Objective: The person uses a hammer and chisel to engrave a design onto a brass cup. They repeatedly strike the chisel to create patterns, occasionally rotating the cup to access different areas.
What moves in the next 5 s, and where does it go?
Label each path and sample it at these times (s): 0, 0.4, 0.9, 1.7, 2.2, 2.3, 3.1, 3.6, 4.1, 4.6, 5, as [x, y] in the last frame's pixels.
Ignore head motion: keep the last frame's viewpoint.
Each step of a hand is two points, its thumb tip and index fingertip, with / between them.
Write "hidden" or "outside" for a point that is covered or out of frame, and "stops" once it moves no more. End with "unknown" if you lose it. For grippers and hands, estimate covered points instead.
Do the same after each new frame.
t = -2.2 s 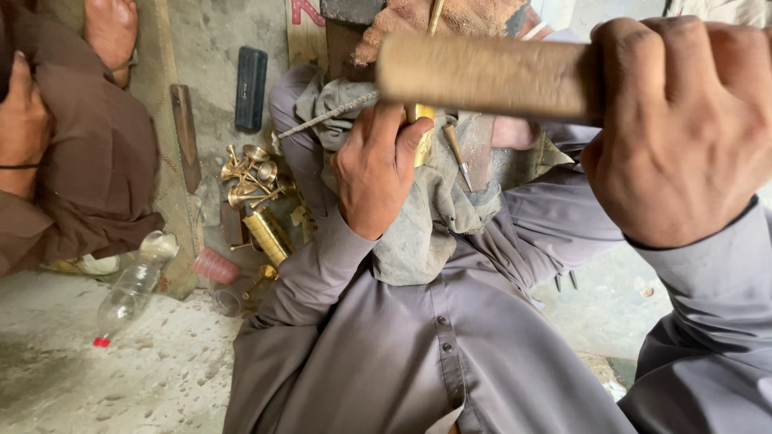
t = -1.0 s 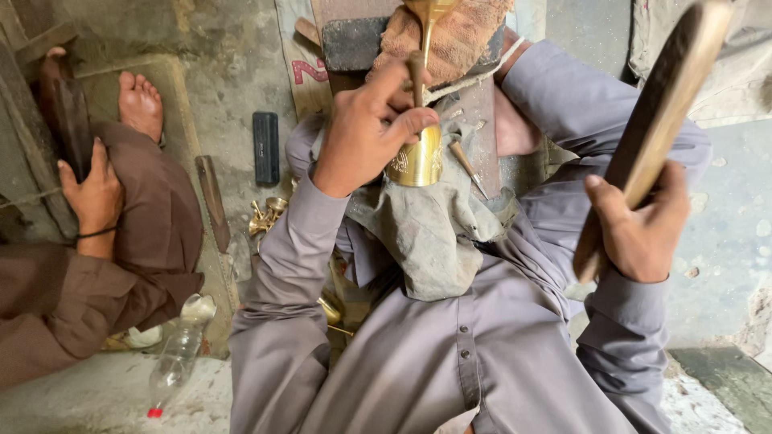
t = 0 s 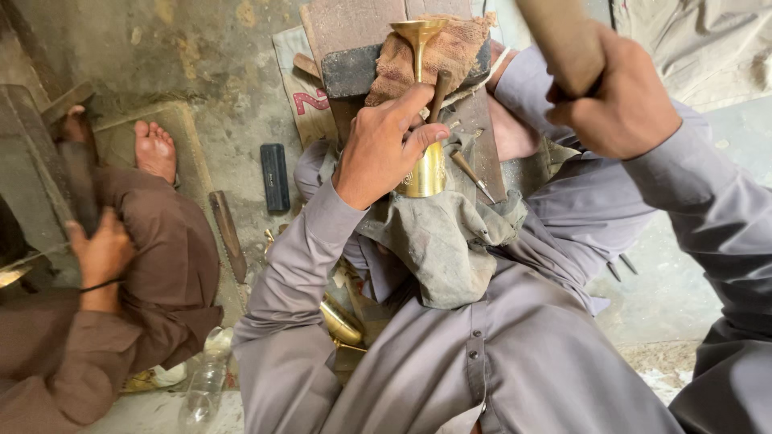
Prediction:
wooden mallet bar: [573, 51] [566, 77] [604, 101] [598, 153] [612, 173] [568, 169] [645, 72] [521, 40] [526, 41] [560, 73] [561, 93]
engraving chisel: [438, 99] [441, 109] [452, 122] [459, 140] [456, 152] [444, 145] [432, 121] [410, 123] [415, 127] stops
left hand: [450, 131]/[430, 93] [449, 137]/[435, 100] [454, 150]/[446, 115] [432, 150]/[460, 127] [436, 161]/[459, 140] [430, 155]/[448, 135] [451, 138]/[435, 110] [432, 133]/[410, 123] [434, 138]/[414, 120] [439, 141]/[416, 127] [442, 145]/[424, 133]
right hand: [548, 103]/[555, 60] [577, 115]/[578, 77] [581, 147]/[606, 117] [574, 197]/[604, 171] [581, 198]/[609, 171] [591, 196]/[601, 169] [635, 119]/[641, 71] [615, 55]/[570, 28] [582, 73]/[580, 45] [626, 84]/[598, 57] [635, 105]/[608, 71]

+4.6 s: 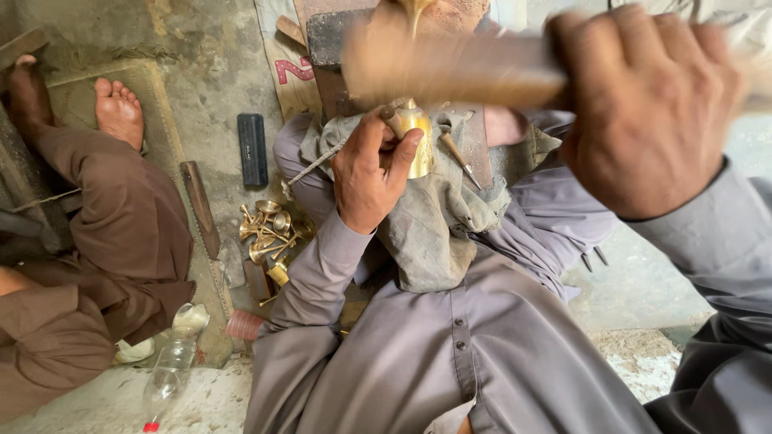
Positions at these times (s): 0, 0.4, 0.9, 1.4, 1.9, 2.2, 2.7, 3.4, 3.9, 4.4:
wooden mallet bar: [543, 72] [544, 93] [592, 159] [612, 113] [594, 102] [566, 129] [549, 175] [636, 172] [486, 118] [391, 96]
engraving chisel: [393, 123] [388, 121] [382, 119] [438, 116] [438, 124] [445, 136] [446, 155] [365, 120] [340, 147] [376, 148]
brass goblet: [415, 130] [415, 130] [415, 130] [415, 130] [415, 130] [415, 130] [415, 130] [415, 130] [415, 130] [354, 133]
left hand: [416, 135]/[393, 119] [420, 139]/[401, 125] [407, 125]/[386, 103] [448, 145]/[436, 95] [441, 154]/[436, 112] [441, 165]/[449, 124] [423, 162]/[457, 141] [389, 143]/[371, 118] [347, 154]/[350, 147] [384, 160]/[384, 151]
right hand: [608, 88]/[581, 58] [615, 110]/[591, 73] [624, 176]/[627, 133] [625, 157]/[636, 113] [605, 141]/[604, 102] [588, 158]/[601, 118] [569, 200]/[586, 161] [579, 219]/[624, 182] [459, 169]/[480, 128] [380, 154]/[412, 89]

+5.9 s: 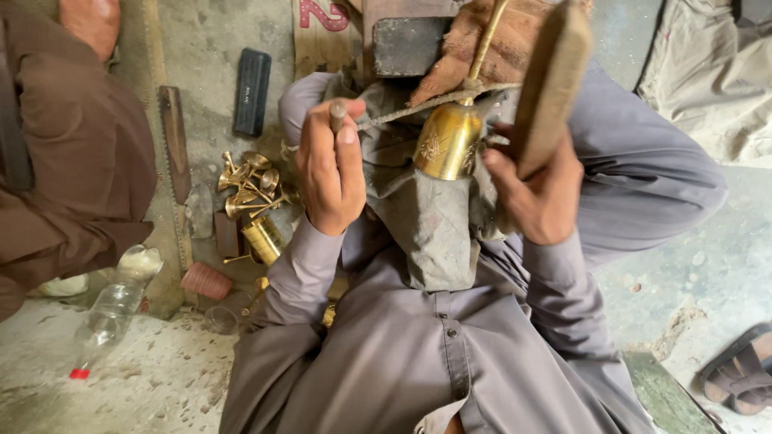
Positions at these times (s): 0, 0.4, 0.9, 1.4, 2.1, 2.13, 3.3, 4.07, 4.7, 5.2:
wooden mallet bar: [549, 96] [549, 230] [528, 273] [528, 273] [522, 240] [526, 246] [669, 111] [683, 122] [616, 155] [611, 184]
engraving chisel: [338, 118] hidden hidden hidden [361, 149] [363, 145] [462, 117] [469, 124] [469, 135] [470, 149]
brass goblet: [454, 123] [449, 130] [442, 141] [434, 153] [413, 116] stops
right hand: [486, 155]/[521, 118] [520, 239]/[558, 235] [529, 116]/[574, 59] [490, 124]/[555, 5] [509, 236]/[535, 218] [514, 236]/[538, 220] [618, 151]/[684, 79] [651, 160]/[651, 111] [640, 172]/[660, 131] [644, 206]/[654, 158]

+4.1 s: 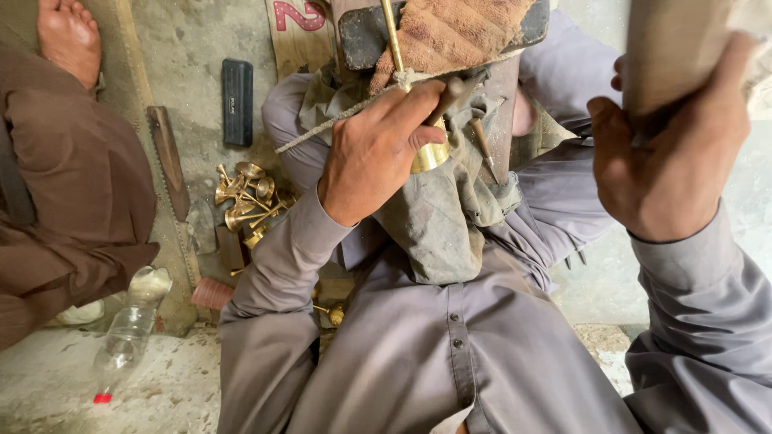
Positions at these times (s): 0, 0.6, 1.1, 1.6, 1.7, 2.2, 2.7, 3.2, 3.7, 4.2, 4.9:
wooden mallet bar: [669, 72] [602, 118] [600, 149] [662, 130] [657, 127] [655, 119] [655, 145] [651, 140] [666, 173] [658, 127] outside
engraving chisel: [444, 102] [446, 114] [448, 129] [419, 114] [424, 113] [339, 112] [334, 142] [340, 138] [263, 129] [359, 116] [408, 107]
left hand: [450, 137]/[440, 91] [437, 134]/[448, 99] [443, 149]/[451, 108] [433, 140]/[421, 105] [434, 139]/[424, 93] [366, 122]/[348, 108] [353, 152]/[340, 137] [360, 148]/[346, 136] [257, 130]/[264, 115] [394, 137]/[372, 110] [440, 112]/[415, 109]
right hand: [640, 119]/[633, 64] [630, 134]/[646, 85] [638, 170]/[642, 116] [681, 184]/[692, 140] [671, 180]/[680, 136] [647, 174]/[675, 137] [614, 152]/[644, 138] [604, 147]/[635, 132] [597, 163]/[636, 138] [606, 153]/[657, 131] [692, 37]/outside

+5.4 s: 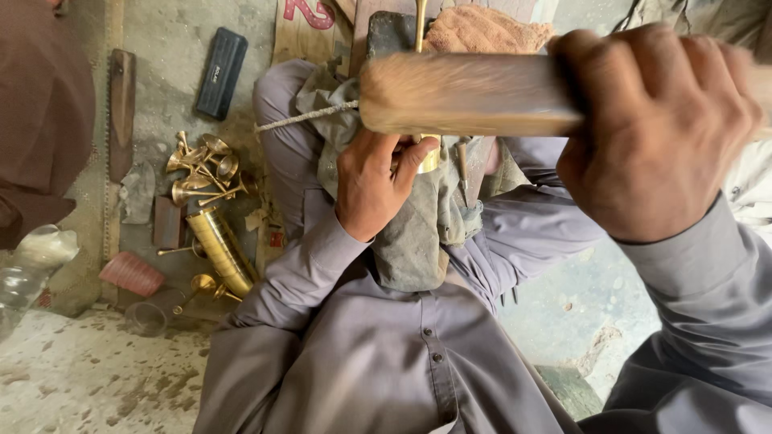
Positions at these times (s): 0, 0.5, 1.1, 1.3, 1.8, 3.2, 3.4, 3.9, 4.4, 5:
wooden mallet bar: [555, 94] [569, 105] [592, 148] [631, 162] [652, 159] [631, 116] [642, 119] [587, 120] [532, 105] [484, 123]
engraving chisel: [419, 126] [430, 128] [481, 128] [471, 108] [485, 130] [452, 127] [458, 134] [447, 135] [422, 145] hidden
left hand: [433, 144]/[410, 130] [443, 142]/[429, 106] [452, 134]/[478, 116] [458, 143]/[475, 97] [457, 151]/[493, 112] [456, 158]/[454, 115] [456, 164]/[462, 117] [456, 158]/[452, 122] [438, 162]/[420, 143] [425, 159]/[407, 153]
right hand: [606, 93]/[582, 57] [631, 122]/[609, 78] [584, 182]/[619, 139] [605, 210]/[622, 179] [594, 185]/[642, 146] [672, 164]/[672, 113] [670, 165]/[675, 117] [639, 134]/[616, 95] [599, 122]/[571, 78] [509, 115]/[529, 89]

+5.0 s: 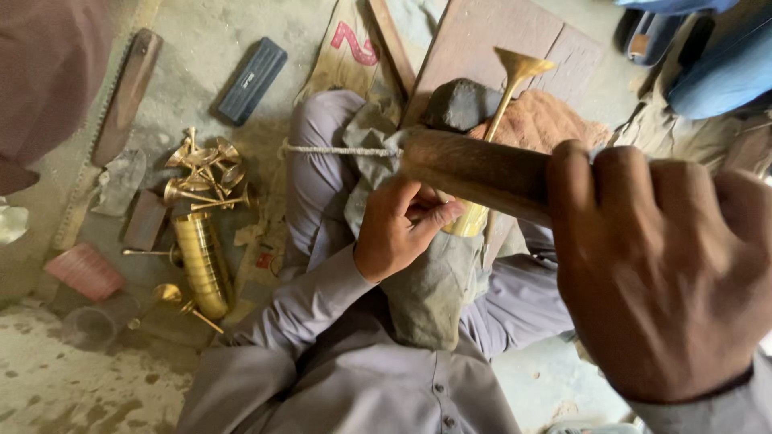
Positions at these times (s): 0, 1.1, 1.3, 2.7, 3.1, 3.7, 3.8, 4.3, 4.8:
wooden mallet bar: [543, 187] [577, 202] [587, 157] [699, 225] [756, 196] [652, 210] [685, 181] [685, 205] [607, 147]
engraving chisel: hidden hidden [451, 184] [511, 173] [520, 183] [515, 185] [509, 187] [468, 177] [457, 168]
left hand: [458, 206]/[439, 197] [469, 218]/[457, 197] [472, 213]/[459, 195] [508, 206]/[517, 159] [510, 214]/[516, 170] [505, 215]/[513, 177] [504, 214]/[509, 177] [488, 197]/[478, 170] [479, 190]/[460, 177]
right hand: [569, 185]/[593, 167] [632, 185]/[627, 162] [655, 173]/[657, 151] [701, 234]/[728, 183] [651, 224]/[697, 174] [644, 221]/[660, 179] [636, 224]/[658, 177] [665, 198]/[665, 158] [648, 186]/[664, 141]

